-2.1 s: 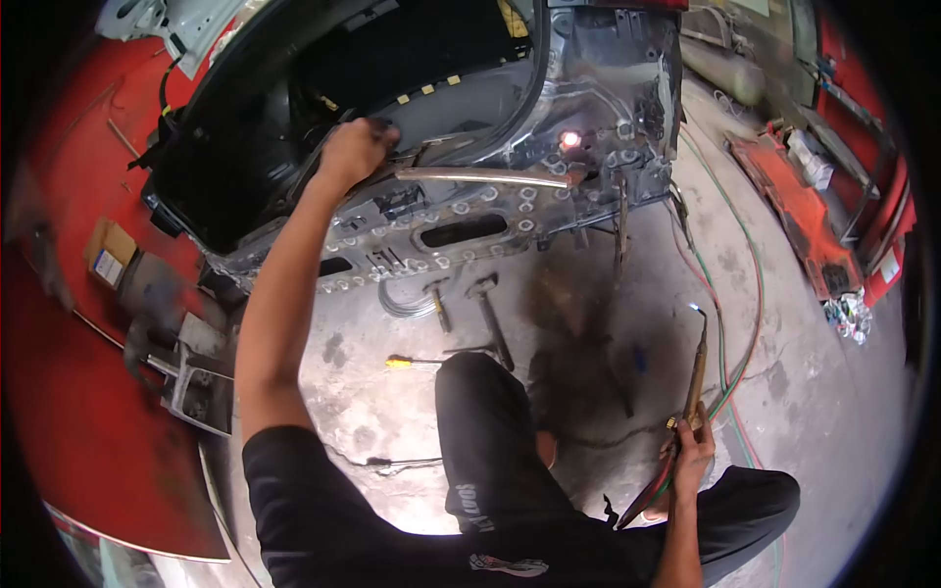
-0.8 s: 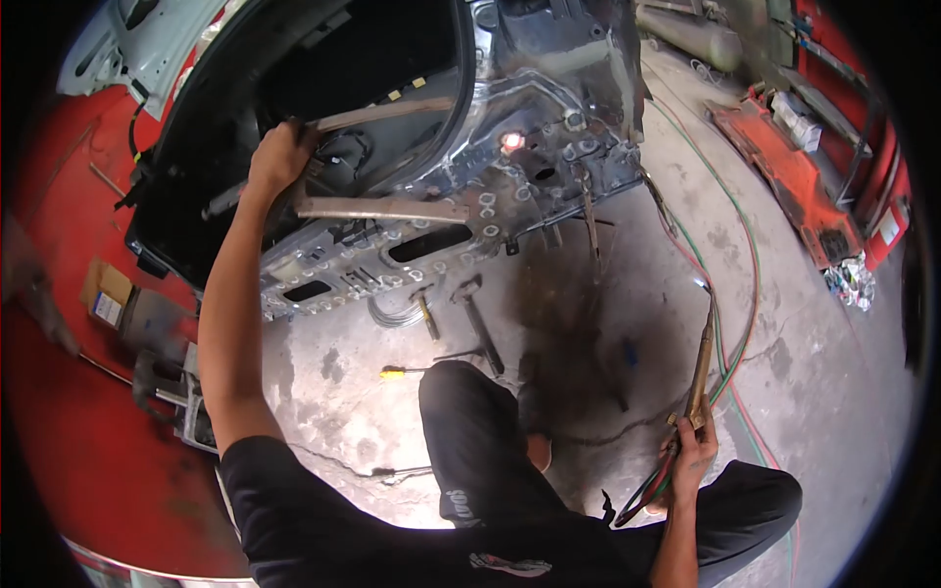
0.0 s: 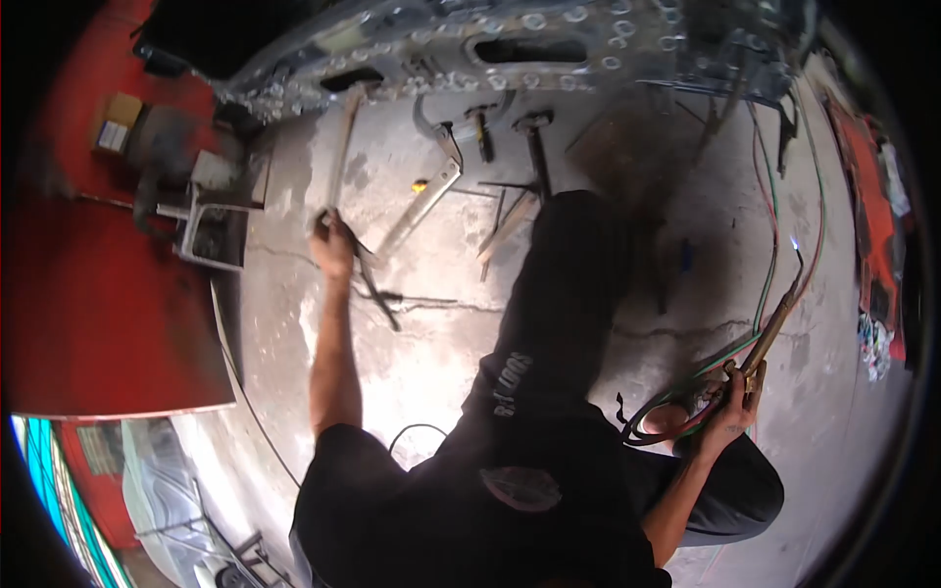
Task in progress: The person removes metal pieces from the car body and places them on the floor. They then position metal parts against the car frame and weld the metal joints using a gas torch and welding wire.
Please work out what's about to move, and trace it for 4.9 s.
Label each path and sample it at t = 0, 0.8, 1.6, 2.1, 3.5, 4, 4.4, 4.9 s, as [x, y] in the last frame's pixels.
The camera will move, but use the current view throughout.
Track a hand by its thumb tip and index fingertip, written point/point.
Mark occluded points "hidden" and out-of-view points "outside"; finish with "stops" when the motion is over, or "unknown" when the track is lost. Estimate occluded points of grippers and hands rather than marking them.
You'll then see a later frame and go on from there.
brass gas torch: [775, 323] [761, 304] [785, 308] [794, 337] [768, 321] [798, 331] [809, 365] [818, 383]
large locking C-clamp: [370, 220] [401, 232] [425, 194] stops
flat metal bar: [509, 223] [509, 223] [509, 223] hidden [511, 220] [555, 174] outside [690, 32]
left hand: [333, 209]/[338, 213] [406, 270]/[407, 279] [463, 232]/[470, 224] [586, 160]/[594, 149] [496, 255]/[484, 234] [538, 217]/[531, 203] [718, 39]/[683, 19] [703, 82]/[679, 69]
right hand: [741, 375]/[758, 357] [727, 382]/[734, 362] [747, 359]/[773, 347] [755, 380]/[777, 370] [748, 366]/[751, 356] [766, 378]/[784, 364] [768, 409]/[791, 395] [776, 426]/[795, 413]

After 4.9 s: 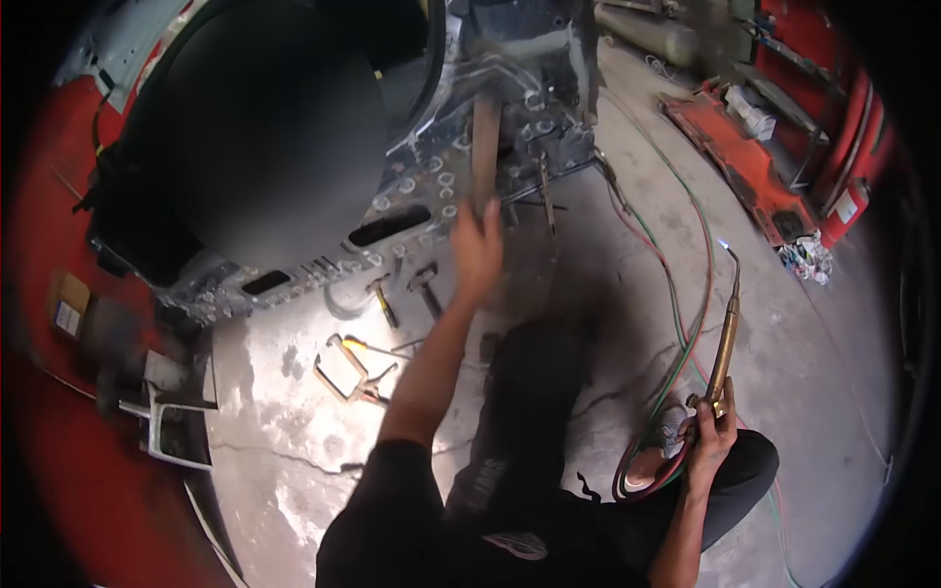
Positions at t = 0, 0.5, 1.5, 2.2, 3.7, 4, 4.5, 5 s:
brass gas torch: [726, 341] [721, 338] [745, 342] [735, 335] [730, 340] [729, 342] [695, 352] [684, 342]
flat metal bar: [484, 159] [525, 125] [513, 161] [486, 154] [475, 143] [516, 132] [470, 343] hidden
left hand: [495, 199]/[481, 196] [515, 169]/[490, 167] [528, 202]/[516, 201] [502, 197]/[487, 195] [466, 189]/[448, 190] [506, 186]/[484, 185] [487, 364]/[477, 364] [421, 415]/[422, 409]
right hand: [706, 401]/[726, 378] [701, 402]/[720, 376] [719, 406]/[738, 381] [712, 404]/[731, 378] [709, 406]/[729, 380] [708, 407]/[728, 382] [686, 412]/[686, 391] [687, 391]/[692, 378]

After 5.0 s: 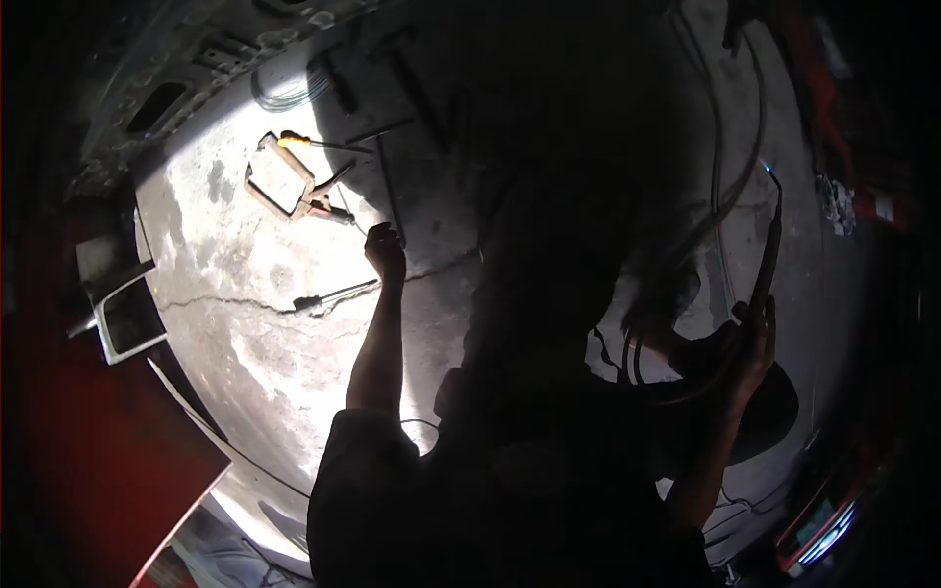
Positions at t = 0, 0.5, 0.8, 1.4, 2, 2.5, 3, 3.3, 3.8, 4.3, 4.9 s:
brass gas torch: [769, 257] [780, 255] [811, 275] [854, 316] [894, 333] [873, 177] [800, 114] [798, 99] stops
looped welding wire: [365, 231] hidden hidden hidden [842, 187] hidden hidden hidden [849, 82] [848, 82] hidden
left hand: [390, 233]/[390, 225] [573, 129]/[585, 114] [560, 224]/[558, 215] [582, 205]/[581, 206] [674, 142]/[678, 110] outside [684, 15]/outside [669, 10]/outside [669, 5]/outside [657, 2]/outside [657, 3]/outside
right hand: [755, 319]/[761, 301] [763, 311]/[768, 294] [776, 342]/[790, 319] [804, 382]/[823, 351] [845, 410]/[862, 348] [858, 252]/[850, 196] [774, 192]/[782, 149] [771, 185]/[784, 139] [767, 187]/[782, 142] [777, 188]/[784, 144] [779, 188]/[785, 142]

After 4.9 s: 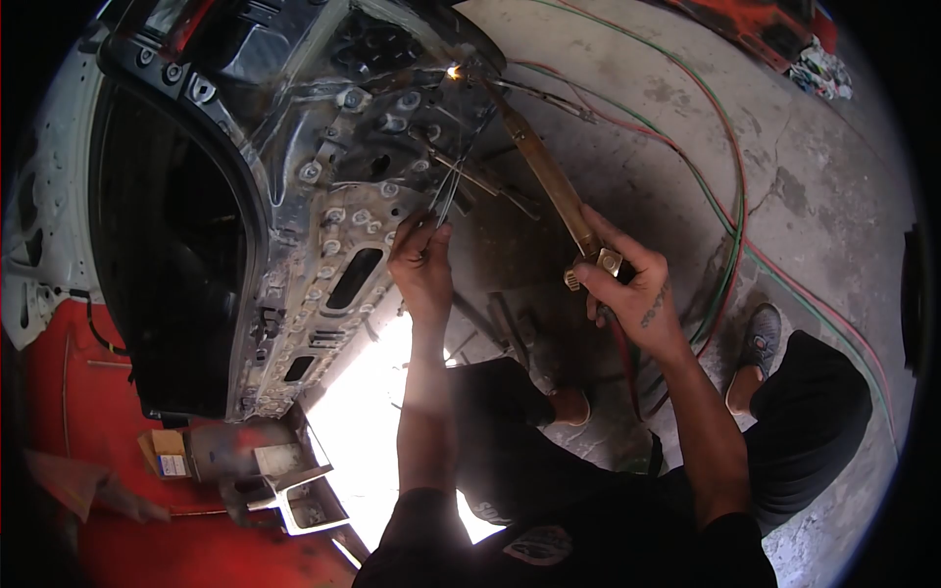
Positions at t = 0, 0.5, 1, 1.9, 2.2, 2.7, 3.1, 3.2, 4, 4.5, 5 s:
brass gas torch: [547, 173] [549, 173] [550, 171] [549, 173] [550, 173] [559, 200] [555, 167] [557, 171] [543, 174] [543, 168] [603, 144]
flat metal bar: [509, 331] [509, 331] [509, 331] [509, 331] [509, 331] [509, 331] [509, 331] [509, 331] [519, 308] [445, 218] [483, 143]
looped welding wire: [447, 191] [446, 190] [446, 188] [450, 187] [452, 187] [533, 275] [551, 294] [555, 268] hidden hidden hidden
left hand: [447, 228]/[440, 219] [448, 227]/[441, 218] [448, 225]/[440, 217] [448, 228]/[441, 219] [451, 228]/[445, 221] [532, 272]/[527, 268] [564, 318]/[545, 306] [532, 348]/[510, 348] [566, 332]/[553, 329] [536, 250]/[536, 245] [524, 185]/[515, 181]
right hand: [581, 270]/[581, 212] [580, 276]/[581, 211] [581, 276]/[582, 211] [579, 275]/[581, 211] [579, 275]/[581, 211] [580, 277]/[583, 220] [595, 275]/[596, 211] [596, 277]/[598, 210] [580, 279]/[581, 214] [578, 278]/[584, 212] [628, 270]/[640, 199]

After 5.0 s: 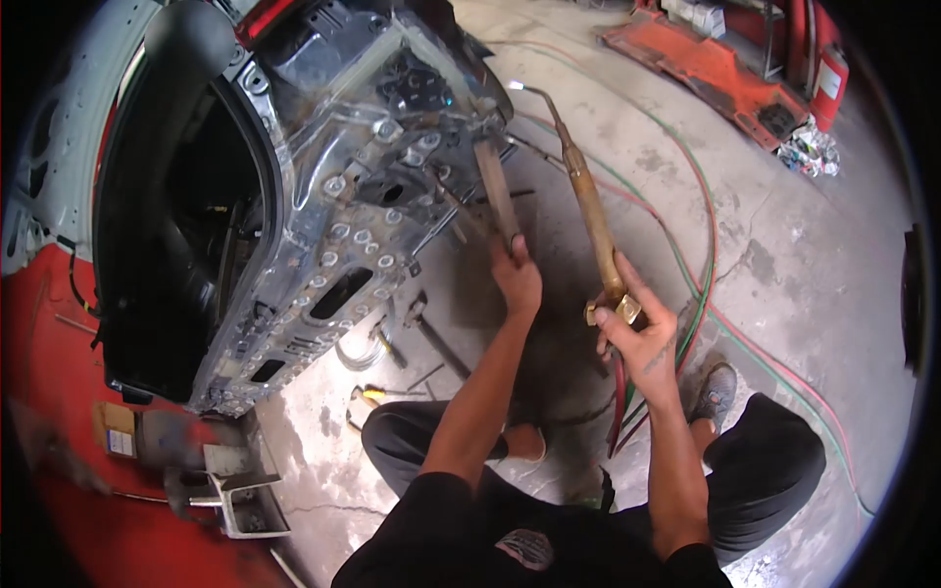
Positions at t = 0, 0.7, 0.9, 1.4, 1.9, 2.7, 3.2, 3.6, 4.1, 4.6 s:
brass gas torch: [591, 209] [632, 220] [647, 246] [649, 226] [597, 234] [550, 224] stops
flat metal bar: [497, 194] [537, 276] [549, 333] [504, 312] stops
looped welding wire: hidden hidden hidden hidden [558, 309] [451, 225] stops
left hand: [515, 233]/[507, 228] [539, 300]/[538, 304] [535, 351]/[522, 350] [555, 350]/[552, 334] [541, 327]/[540, 327] [434, 263]/[433, 247] stops
right hand: [597, 315]/[614, 258] [634, 318]/[651, 262] [640, 320]/[659, 270] [642, 315]/[667, 268] [607, 335]/[623, 275] [565, 315]/[571, 261] stops

